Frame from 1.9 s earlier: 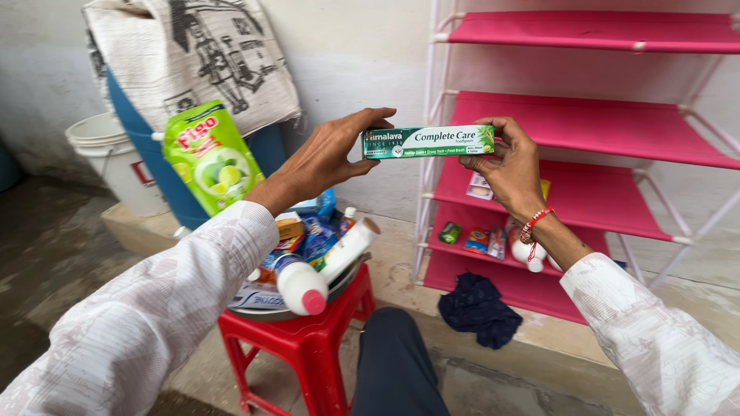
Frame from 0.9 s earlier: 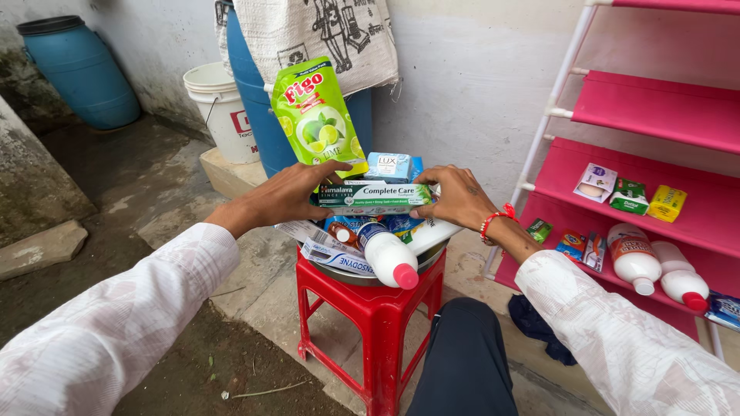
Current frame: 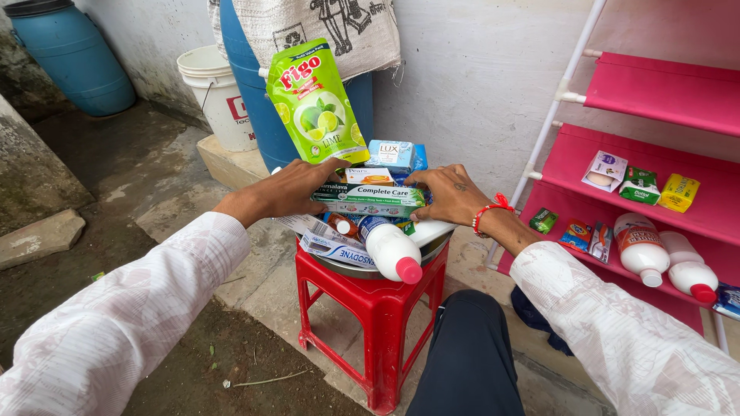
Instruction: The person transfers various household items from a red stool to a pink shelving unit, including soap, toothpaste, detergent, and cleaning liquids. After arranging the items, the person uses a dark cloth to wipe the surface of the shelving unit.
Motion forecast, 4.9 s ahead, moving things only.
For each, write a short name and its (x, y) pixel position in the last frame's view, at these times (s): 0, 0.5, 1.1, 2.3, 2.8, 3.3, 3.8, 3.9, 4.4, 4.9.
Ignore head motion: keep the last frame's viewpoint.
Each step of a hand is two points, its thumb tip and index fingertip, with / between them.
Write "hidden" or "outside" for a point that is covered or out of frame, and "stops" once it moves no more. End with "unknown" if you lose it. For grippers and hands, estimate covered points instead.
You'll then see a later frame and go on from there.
Himalaya Complete Care toothpaste box: (369, 196) (383, 188) (418, 217) (423, 262) stops
left hand: (323, 212)/(346, 166) (356, 194)/(371, 130) (434, 237)/(434, 184) (463, 271)/(432, 220) (431, 188)/(400, 159) (346, 145)/(318, 123) (309, 130)/(263, 118) (304, 132)/(267, 127) (306, 132)/(282, 138) (304, 129)/(274, 127)
right hand: (411, 221)/(408, 188) (416, 223)/(412, 193) (429, 220)/(418, 193) (432, 226)/(415, 198) (435, 195)/(422, 165) (420, 189)/(410, 158) (406, 186)/(397, 161) (406, 189)/(397, 164) stops

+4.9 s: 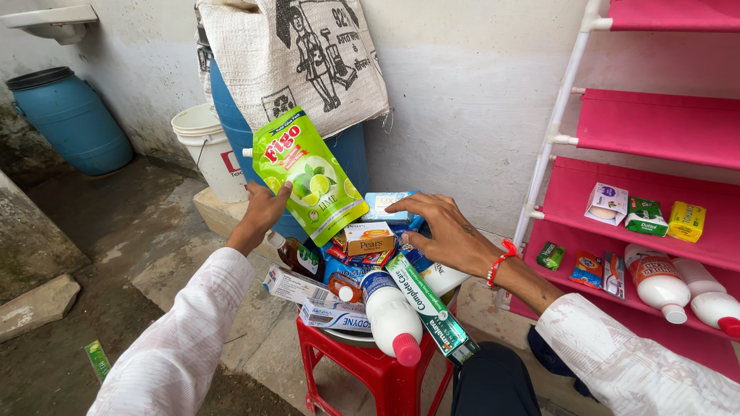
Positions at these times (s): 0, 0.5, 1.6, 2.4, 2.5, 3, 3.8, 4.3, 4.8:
yellow Cinthol soap box: (687, 221) (687, 221) (687, 221) (687, 221) (687, 221) (661, 263) (688, 266) outside outside
left hand: (292, 181)/(262, 182) (413, 206)/(380, 139) outside (712, 306)/(688, 244) (700, 303)/(676, 244) (664, 299)/(651, 247) (659, 294)/(645, 244) (682, 284)/(672, 220) (697, 278)/(720, 185)
right hand: (403, 238)/(392, 214) (450, 216)/(465, 150) outside (738, 304)/outside (719, 296)/outside (659, 287)/(676, 250) (673, 285)/(694, 245) (720, 299)/outside (732, 287)/outside

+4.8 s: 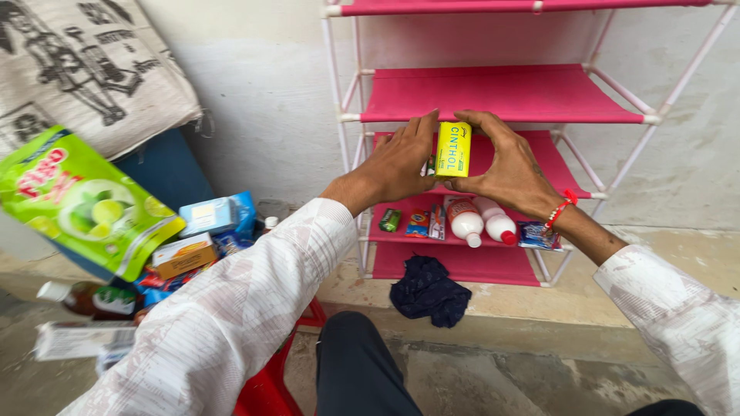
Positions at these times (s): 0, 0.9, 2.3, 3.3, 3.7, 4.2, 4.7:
yellow Cinthol soap box: (453, 149) (190, 148) (236, 212) (264, 235) stops
left hand: (438, 186)/(434, 110) (218, 187)/(196, 112) (226, 233)/(211, 188) (312, 199)/(281, 130) (402, 199)/(376, 120) (466, 218)/(449, 152) (461, 225)/(445, 179)
right hand: (450, 186)/(457, 114) (226, 190)/(193, 101) (253, 226)/(219, 188) (345, 188)/(325, 130) (448, 188)/(436, 125) (500, 204)/(494, 151) (481, 207)/(478, 167)

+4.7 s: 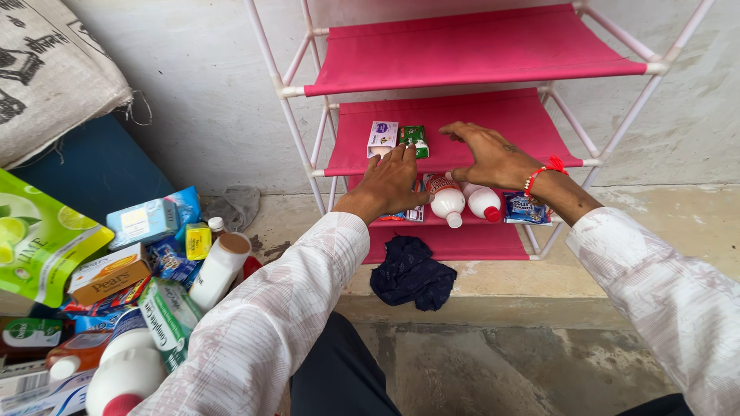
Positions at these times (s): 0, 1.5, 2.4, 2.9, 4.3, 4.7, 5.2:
green Dettol soap box: (414, 141) (410, 147) (443, 145) (475, 124) (218, 129) (69, 211) (84, 265)
left hand: (429, 203)/(409, 147) (393, 183)/(388, 151) (428, 180)/(426, 121) (446, 157)/(440, 85) (202, 177)/(158, 102) (47, 263)/(8, 208) (63, 301)/(56, 251)
right hand: (450, 180)/(445, 131) (408, 167)/(419, 127) (452, 181)/(477, 113) (486, 160)/(513, 83) (238, 162)/(231, 80) (75, 247)/(74, 179) (67, 309)/(91, 252)

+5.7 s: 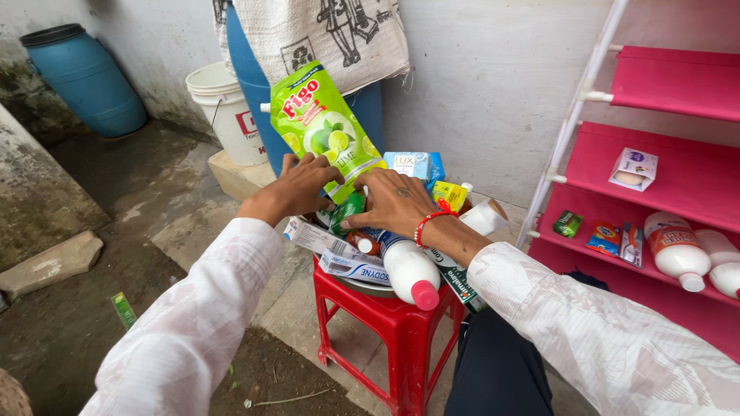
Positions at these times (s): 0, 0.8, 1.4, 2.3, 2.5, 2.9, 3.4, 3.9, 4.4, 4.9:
green Dettol soap box: (347, 213) (345, 239) stops
white and purple Himalaya baby soap box: (634, 169) (634, 169) (634, 169) (620, 205) (621, 209) (637, 209) (710, 216) outside outside outside
left hand: (327, 211)/(339, 187) (518, 189)/(533, 172) (624, 234)/(617, 209) (628, 231)/(592, 204) (623, 232)/(593, 212) (624, 231)/(604, 205) (668, 237)/(673, 196) outside outside outside
right hand: (342, 229)/(362, 188) (539, 221)/(542, 190) (685, 254)/(689, 229) (671, 258)/(674, 237) (672, 262)/(675, 241) (692, 269)/(694, 248) outside outside outside outside

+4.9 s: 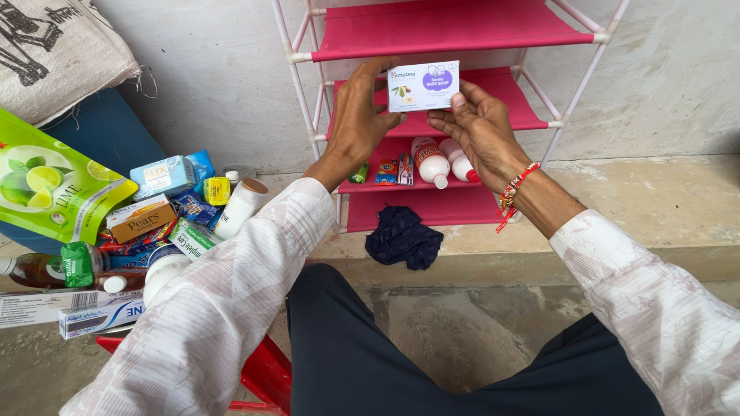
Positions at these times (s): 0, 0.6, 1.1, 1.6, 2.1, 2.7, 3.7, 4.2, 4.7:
white and purple Himalaya baby soap box: (423, 87) (287, 58) (78, 138) (60, 228) (87, 230) (87, 255) (87, 255) (87, 255) hidden
left hand: (402, 120)/(396, 62) (288, 97)/(261, 35) (99, 174)/(62, 133) (58, 254)/(19, 217) (85, 247)/(58, 207) (115, 236)/(79, 167) (373, 133)/(348, 54) (453, 152)/(439, 84) (486, 190)/(480, 151)
right hand: (452, 93)/(441, 85) (335, 59)/(320, 62) (148, 127)/(153, 141) (124, 217)/(129, 205) (138, 220)/(139, 209) (147, 182)/(143, 168) (407, 104)/(403, 79) (490, 123)/(486, 98) (510, 180)/(509, 163)

